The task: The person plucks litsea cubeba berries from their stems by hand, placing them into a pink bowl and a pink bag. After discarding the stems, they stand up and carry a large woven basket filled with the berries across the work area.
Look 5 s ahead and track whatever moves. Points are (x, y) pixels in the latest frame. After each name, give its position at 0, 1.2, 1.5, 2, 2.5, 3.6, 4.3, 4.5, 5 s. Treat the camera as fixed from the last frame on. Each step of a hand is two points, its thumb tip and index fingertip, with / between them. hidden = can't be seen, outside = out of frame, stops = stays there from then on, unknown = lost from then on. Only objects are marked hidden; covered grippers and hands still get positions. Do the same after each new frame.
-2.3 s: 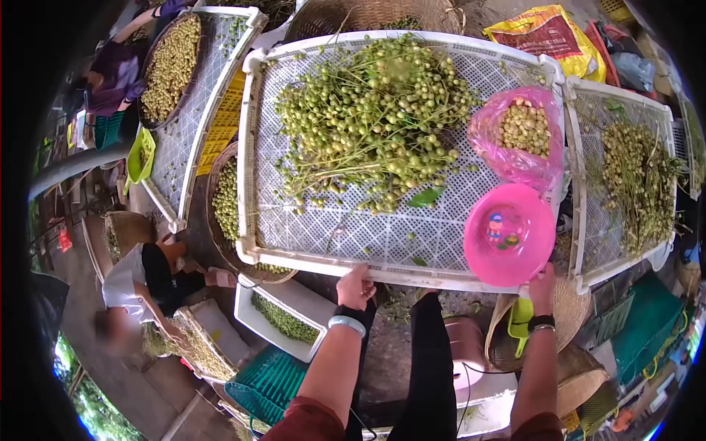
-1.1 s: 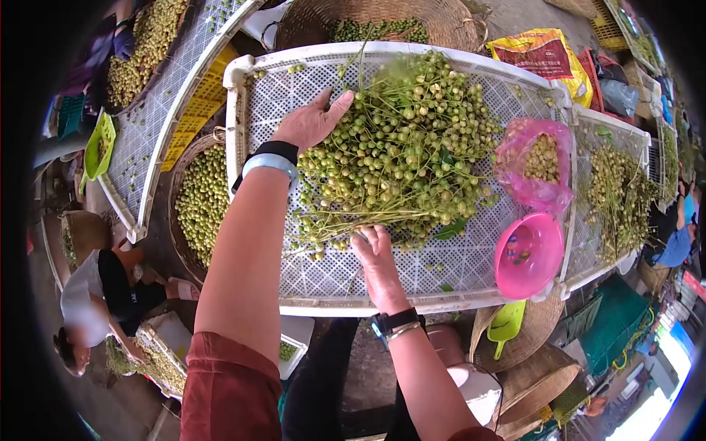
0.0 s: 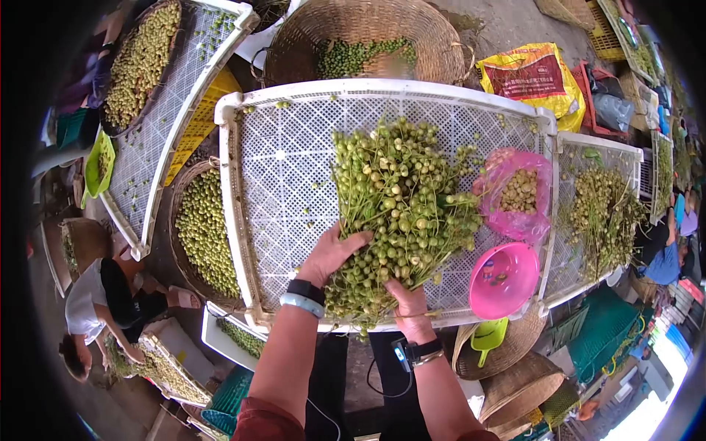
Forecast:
bunch of green berry stems: (395, 218) (108, 202) (69, 210) (61, 223) (63, 233) (362, 209) (367, 169) (360, 168) (360, 168)
left hand: (372, 235)/(344, 220) (104, 262)/(132, 241) (76, 237)/(92, 221) (71, 248)/(84, 232) (79, 256)/(91, 243) (316, 221)/(303, 199) (316, 134)/(304, 110) (289, 135)/(274, 113) (321, 255)/(330, 227)
right hand: (387, 280)/(394, 260) (134, 291)/(134, 252) (80, 250)/(85, 214) (75, 251)/(79, 216) (70, 270)/(73, 234) (344, 287)/(364, 266) (297, 237)/(326, 223) (314, 263)/(332, 248) (481, 233)/(481, 225)

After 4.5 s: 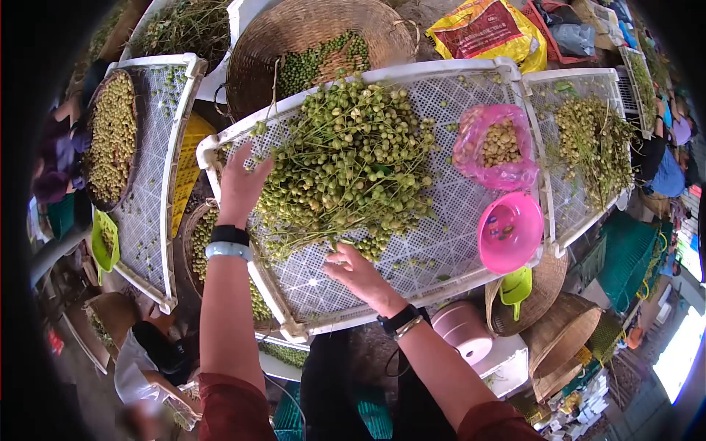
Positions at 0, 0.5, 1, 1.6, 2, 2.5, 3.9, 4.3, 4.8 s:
left hand: (268, 160)/(248, 145) (330, 257)/(330, 230) (360, 292)/(356, 272) (294, 158)/(296, 143) (346, 116)/(331, 115) (348, 126)/(337, 126) (347, 149)/(345, 152) (351, 160)/(346, 161) (356, 162)/(355, 159)
right hand: (324, 266)/(338, 247) (467, 195)/(466, 188) (354, 121)/(358, 109) (362, 121)/(371, 120) (368, 122)/(376, 122) (355, 128)/(359, 118) (366, 144)/(370, 140) (424, 128)/(415, 121) (359, 155)/(367, 150)

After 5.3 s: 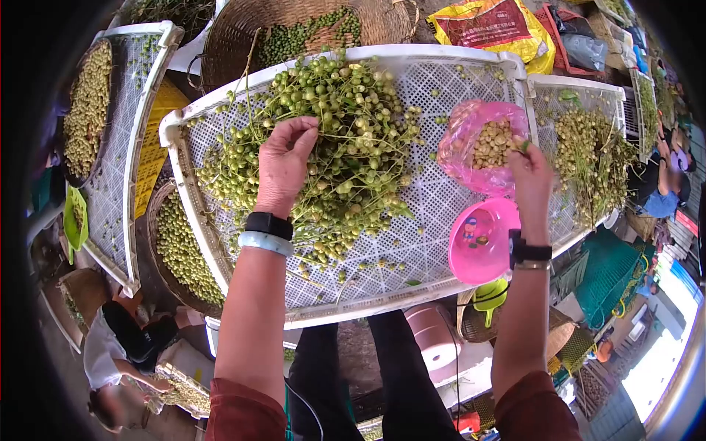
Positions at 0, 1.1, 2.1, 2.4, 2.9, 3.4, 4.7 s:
left hand: (313, 134)/(314, 122) (332, 133)/(332, 128) (311, 297)/(312, 288) (293, 265)/(298, 261) (290, 243)/(301, 238) (296, 266)/(306, 263) (243, 336)/(257, 336)
right hand: (507, 156)/(510, 153) (452, 164)/(455, 166) (410, 242)/(411, 234) (316, 222)/(309, 210) (332, 255)/(322, 241) (345, 278)/(333, 260) (353, 314)/(357, 306)

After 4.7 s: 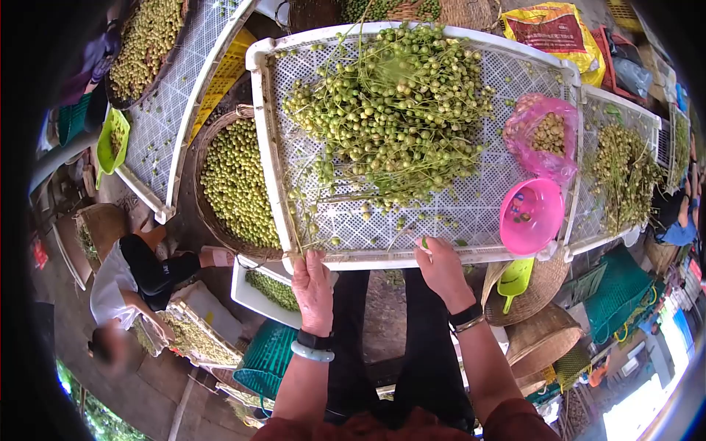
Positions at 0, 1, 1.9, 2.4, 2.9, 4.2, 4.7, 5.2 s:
left hand: (311, 254)/(323, 257) (367, 210)/(354, 167) (345, 167)/(342, 136) (405, 88)/(396, 87) (405, 94)/(408, 97) (404, 93)/(408, 66) (403, 100)/(411, 73) (405, 101)/(414, 75)
right hand: (417, 251)/(421, 245) (418, 202)/(425, 198) (407, 106)/(407, 93) (412, 111)/(414, 100) (416, 94)/(414, 97) (445, 58)/(448, 51) (471, 62)/(463, 58) (450, 58)/(454, 57)

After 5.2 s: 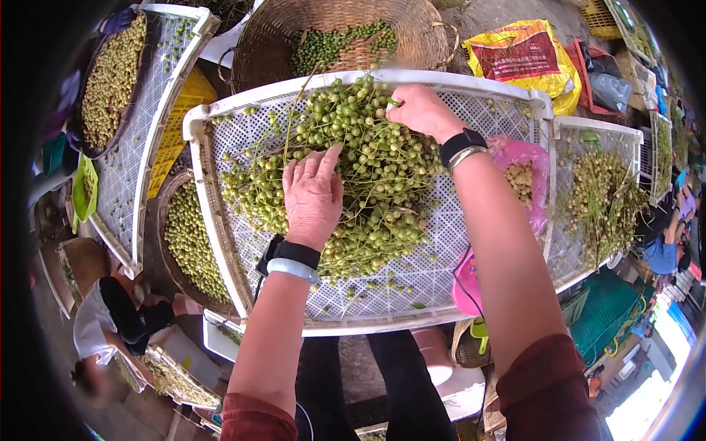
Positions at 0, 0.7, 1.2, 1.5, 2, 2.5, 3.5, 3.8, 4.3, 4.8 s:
long brown berry stem: (292, 108) (292, 108) (300, 105) (283, 121) (277, 132) (277, 133) (277, 100) (291, 89) stops
left hand: (332, 176)/(339, 144) (339, 178)/(340, 144) (313, 115)/(308, 109) (303, 131)/(306, 121) (294, 146)/(295, 147) (294, 145)/(295, 146) (291, 120)/(293, 111) (282, 107)/(268, 83) (410, 131)/(405, 122) (410, 136)/(404, 136)
right hand: (389, 111)/(396, 108) (403, 119)/(405, 121) (361, 92)/(355, 98) (290, 125)/(303, 112) (352, 129)/(345, 129) (312, 155)/(328, 140) (497, 184)/(494, 189) (501, 156)/(507, 149) (441, 142)/(445, 141) (487, 172)/(489, 181)

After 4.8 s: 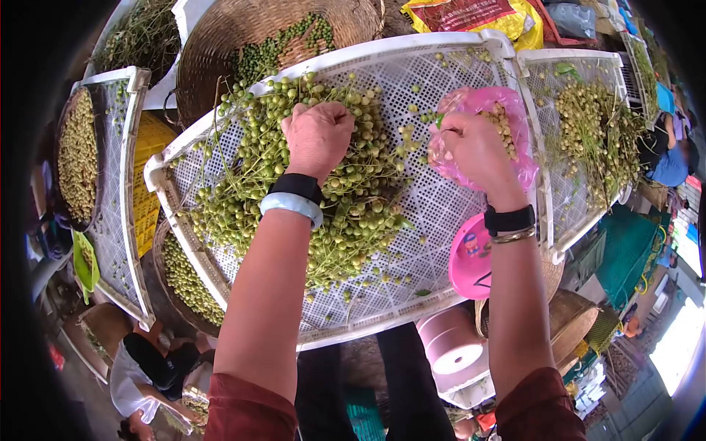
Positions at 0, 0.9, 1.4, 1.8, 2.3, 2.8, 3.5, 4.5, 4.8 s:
pink plastic bowl: (485, 256) (485, 256) (485, 256) (485, 256) (483, 253) (508, 232) stops
left hand: (350, 119)/(345, 121) (345, 161)/(348, 156) (245, 133)/(229, 123) (260, 161)/(251, 131) (354, 315)/(362, 296) (366, 269)/(357, 265) (368, 248)/(363, 242) (329, 316)/(316, 313) (362, 299)/(352, 286)
right hand: (447, 132)/(452, 141) (412, 107)/(414, 102) (468, 128)/(469, 120) (498, 197)/(504, 177) (499, 287)/(513, 285) (481, 230)/(487, 216) (417, 229)/(421, 226) (396, 284)/(403, 275) (395, 281)/(397, 276)

